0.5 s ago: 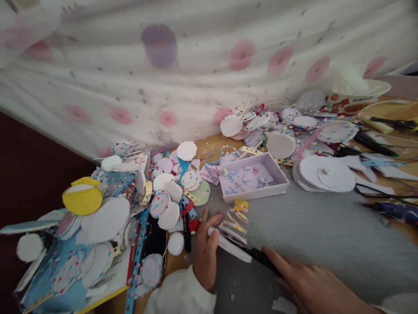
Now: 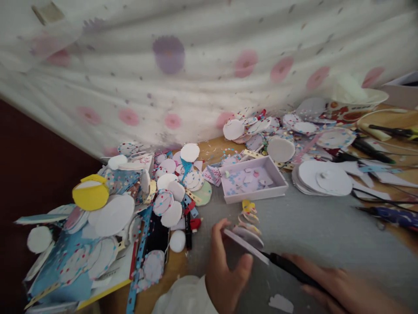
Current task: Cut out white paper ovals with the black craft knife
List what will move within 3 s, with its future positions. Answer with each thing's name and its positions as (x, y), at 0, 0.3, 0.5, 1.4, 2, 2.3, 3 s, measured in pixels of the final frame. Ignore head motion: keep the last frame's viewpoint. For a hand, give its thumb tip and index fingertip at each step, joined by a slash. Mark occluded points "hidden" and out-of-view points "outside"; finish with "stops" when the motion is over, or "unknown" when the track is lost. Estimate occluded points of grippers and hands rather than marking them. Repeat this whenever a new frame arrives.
black craft knife: (291, 269) (297, 265) (303, 262) (339, 242) stops
paper spiral ornament with white base and yellow top: (248, 234) (255, 244) (235, 242) (294, 237) (283, 258) (288, 257) (285, 262)
left hand: (244, 249)/(229, 221) (255, 265)/(240, 233) (238, 263)/(221, 230) (226, 244)/(215, 226) (272, 275)/(275, 289) (278, 272)/(276, 285) (285, 283)/(275, 304)

